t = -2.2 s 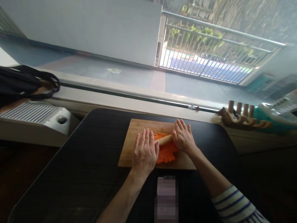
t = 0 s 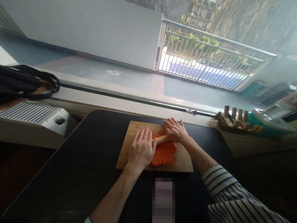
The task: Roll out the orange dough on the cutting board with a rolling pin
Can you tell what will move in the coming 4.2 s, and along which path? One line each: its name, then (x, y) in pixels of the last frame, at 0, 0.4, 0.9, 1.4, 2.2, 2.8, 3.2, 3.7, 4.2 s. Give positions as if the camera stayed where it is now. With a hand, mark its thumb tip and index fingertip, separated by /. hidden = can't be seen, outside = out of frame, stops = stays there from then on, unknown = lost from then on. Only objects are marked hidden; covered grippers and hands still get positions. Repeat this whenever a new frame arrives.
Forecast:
left hand: (156, 141)/(152, 131) (158, 146)/(154, 135) (159, 149)/(154, 136) (156, 139)/(150, 130) (154, 136)/(150, 128) (157, 147)/(154, 135) (154, 136)/(149, 129) (159, 149)/(156, 137) (154, 139)/(150, 130)
right hand: (167, 128)/(164, 120) (171, 134)/(170, 126) (173, 136)/(172, 127) (165, 125)/(166, 117) (165, 124)/(165, 117) (171, 133)/(170, 125) (163, 124)/(162, 116) (170, 133)/(169, 125) (162, 124)/(160, 116)

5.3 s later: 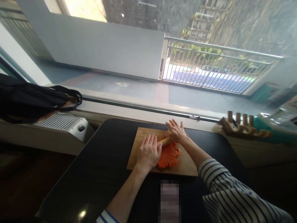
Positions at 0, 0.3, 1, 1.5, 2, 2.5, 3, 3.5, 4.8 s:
wooden rolling pin: (164, 142) (168, 149) (164, 142) (165, 145) (165, 145) (162, 143) (167, 148) (166, 154) (157, 159)
left hand: (160, 145)/(156, 136) (166, 158)/(164, 145) (162, 149)/(159, 139) (163, 149)/(159, 138) (164, 152)/(160, 141) (163, 148)/(158, 137) (167, 159)/(164, 145) (167, 172)/(169, 158) (144, 160)/(145, 153)
right hand: (168, 130)/(166, 123) (176, 140)/(173, 132) (169, 132)/(166, 125) (169, 134)/(165, 126) (169, 134)/(167, 126) (166, 131)/(164, 123) (172, 139)/(170, 131) (178, 151)/(177, 141) (171, 160)/(169, 155)

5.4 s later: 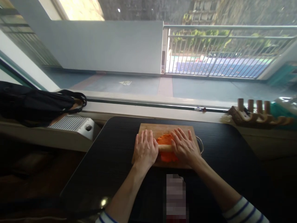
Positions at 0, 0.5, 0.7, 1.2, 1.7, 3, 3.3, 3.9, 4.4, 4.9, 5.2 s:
wooden rolling pin: (164, 148) (164, 147) (164, 151) (164, 144) (165, 143) (166, 139) (165, 143) (165, 141) (167, 138) (164, 143) (163, 147)
left hand: (154, 140)/(151, 131) (155, 137)/(152, 128) (155, 144)/(151, 134) (157, 131)/(155, 122) (159, 130)/(158, 122) (164, 122)/(161, 114) (160, 129)/(157, 122) (162, 125)/(159, 117) (167, 119)/(164, 113) (159, 131)/(156, 124) (156, 138)/(152, 129)
right hand: (173, 141)/(171, 133) (172, 140)/(171, 132) (173, 145)/(171, 135) (173, 139)/(173, 129) (173, 139)/(173, 129) (176, 135)/(176, 126) (172, 140)/(172, 131) (174, 138)/(175, 129) (177, 134)/(178, 125) (171, 144)/(171, 133) (169, 149)/(170, 137)

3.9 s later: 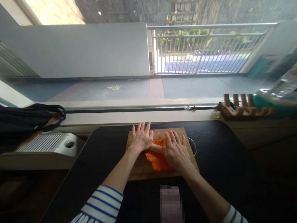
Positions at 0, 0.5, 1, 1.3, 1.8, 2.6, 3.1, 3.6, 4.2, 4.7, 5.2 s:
wooden rolling pin: (157, 148) (159, 143) (156, 151) (155, 155) (156, 158) (158, 162) (160, 166) (161, 171) (160, 166) (157, 156) (160, 163)
left hand: (152, 130)/(149, 122) (157, 124)/(154, 117) (150, 138)/(147, 130) (146, 146)/(141, 136) (146, 154)/(138, 143) (149, 165)/(142, 151) (153, 172)/(144, 156) (156, 179)/(147, 161) (155, 173)/(146, 156) (151, 153)/(145, 142) (155, 167)/(146, 152)
right hand: (165, 143)/(166, 133) (168, 138)/(169, 128) (162, 151)/(162, 138) (161, 157)/(162, 143) (163, 154)/(162, 141) (165, 153)/(165, 139) (168, 161)/(168, 145) unknown

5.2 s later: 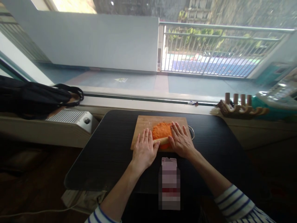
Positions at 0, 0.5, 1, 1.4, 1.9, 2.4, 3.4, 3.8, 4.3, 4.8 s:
wooden rolling pin: (162, 141) (158, 142) (157, 138) (158, 133) (171, 117) (167, 115) (164, 124) (161, 128) (162, 130) (163, 132)
orange dough: (163, 135) (163, 135) (163, 135) (163, 135) (163, 135) (164, 136) (165, 129) stops
left hand: (158, 142)/(151, 131) (154, 146)/(149, 136) (154, 144)/(151, 138) (153, 137)/(150, 132) (148, 130)/(145, 127) (154, 130)/(151, 127) (147, 112)/(149, 110) (151, 124)/(150, 117) (153, 126)/(151, 117) (155, 129)/(151, 120)
right hand: (169, 137)/(170, 126) (166, 128)/(164, 119) (163, 135)/(162, 126) (166, 135)/(165, 129) (175, 127)/(178, 128) (172, 125)/(171, 124) (174, 130)/(173, 128) (166, 129)/(164, 121) (165, 121)/(165, 115) (165, 122)/(165, 115)

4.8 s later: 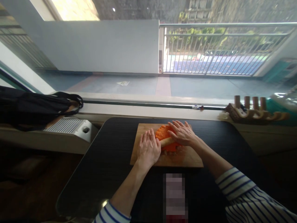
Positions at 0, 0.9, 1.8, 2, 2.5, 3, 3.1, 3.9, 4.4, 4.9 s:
wooden rolling pin: (167, 142) (169, 144) (165, 139) (165, 139) (166, 141) (168, 144) (168, 145) (169, 152) (169, 141) (166, 138)
left hand: (157, 140)/(153, 129) (163, 147)/(155, 136) (157, 134)/(152, 124) (156, 132)/(153, 124) (159, 136)/(155, 127) (161, 142)/(157, 131) (161, 143)/(157, 132) (160, 157)/(158, 145) (158, 145)/(160, 139) (161, 141)/(156, 130)
right hand: (169, 131)/(168, 123) (171, 133)/(171, 122) (170, 127)/(170, 118) (171, 126)/(171, 118) (172, 130)/(172, 121) (176, 135)/(175, 126) (177, 137)/(175, 127) (180, 155)/(181, 142) (181, 145)/(178, 139) (175, 132)/(173, 126)

